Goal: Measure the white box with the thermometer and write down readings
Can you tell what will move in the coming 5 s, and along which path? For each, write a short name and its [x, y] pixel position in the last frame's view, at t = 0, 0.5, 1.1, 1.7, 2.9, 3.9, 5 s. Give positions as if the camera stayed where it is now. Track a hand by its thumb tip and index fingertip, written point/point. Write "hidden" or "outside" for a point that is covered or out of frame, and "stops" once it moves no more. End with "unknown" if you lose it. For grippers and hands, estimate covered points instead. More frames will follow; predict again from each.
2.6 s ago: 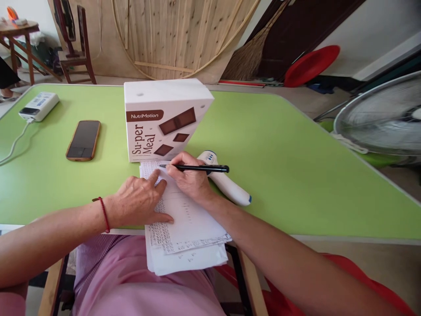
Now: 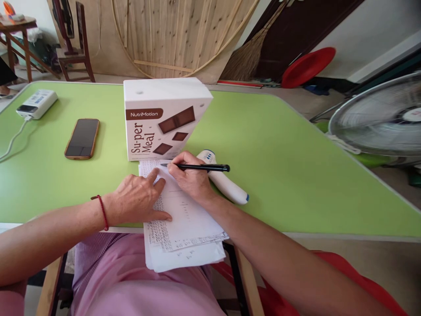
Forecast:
white NutriMotion Super Meal box: [164, 121] [164, 121] [164, 121] [164, 121] [170, 151] [175, 159] [175, 159]
black pen: [196, 166] [196, 167] [203, 167] [195, 210] [209, 234] [271, 293] [232, 276]
white and blue infrared thermometer: [222, 180] [222, 180] [222, 180] [222, 180] [222, 180] [227, 238] [201, 226]
left hand: [168, 217]/[155, 187] [168, 217]/[155, 187] [167, 217]/[155, 187] [151, 153]/[137, 148] [159, 171]/[162, 154] [160, 188]/[164, 167] [160, 187]/[165, 169]
right hand: [169, 164]/[174, 168] [170, 164]/[175, 168] [175, 162]/[179, 167] [171, 211]/[177, 199] [183, 215]/[187, 217] [231, 257]/[219, 229] [191, 234]/[199, 226]

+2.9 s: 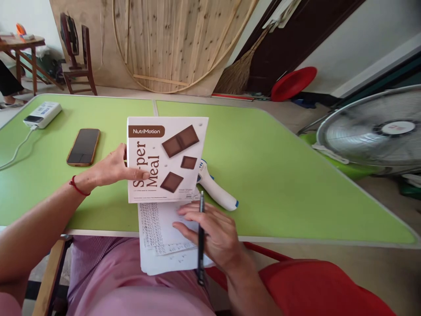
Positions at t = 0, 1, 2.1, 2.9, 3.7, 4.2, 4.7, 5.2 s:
white NutriMotion Super Meal box: [165, 159] [170, 167] [170, 167] [169, 166] [169, 166] [157, 140] [160, 139] [161, 139]
black pen: [201, 238] [250, 286] [220, 275] [220, 275] [219, 276] [220, 189] [246, 207] [190, 180]
white and blue infrared thermometer: [213, 187] [210, 236] [190, 227] [190, 227] [189, 226] [207, 172] [211, 183] [211, 183]
left hand: [155, 177]/[158, 162] [155, 193]/[159, 174] [155, 192]/[160, 175] [155, 192]/[160, 171] [152, 198]/[155, 178] [144, 170]/[142, 146] [139, 170]/[130, 148] [137, 169]/[124, 145]
right hand: [178, 220]/[181, 221] [215, 254]/[208, 231] [183, 235]/[192, 230] [182, 235]/[192, 230] [182, 239]/[192, 236] [201, 179]/[215, 182] [219, 177]/[207, 164] [166, 174]/[162, 178]

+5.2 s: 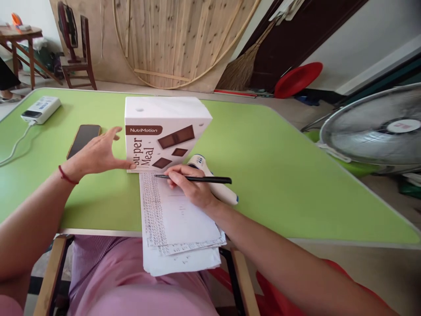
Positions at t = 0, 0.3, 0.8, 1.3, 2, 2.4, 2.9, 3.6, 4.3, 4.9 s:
white NutriMotion Super Meal box: [164, 136] [165, 131] [171, 130] stops
black pen: [194, 178] [204, 175] [196, 175] [199, 181] [200, 184] [200, 174] [201, 178] [196, 180] [198, 180] [200, 180]
left hand: [139, 167]/[125, 142] [146, 155]/[139, 135] [163, 196]/[153, 186] [163, 238]/[160, 197] [164, 241]/[158, 198] [166, 232]/[158, 193] [166, 229]/[160, 190] stops
right hand: [169, 172]/[165, 177] [171, 174]/[173, 172] [169, 172]/[169, 173] [171, 176]/[167, 176] [171, 178]/[169, 177] [169, 172]/[167, 173] [169, 172]/[172, 177] stops

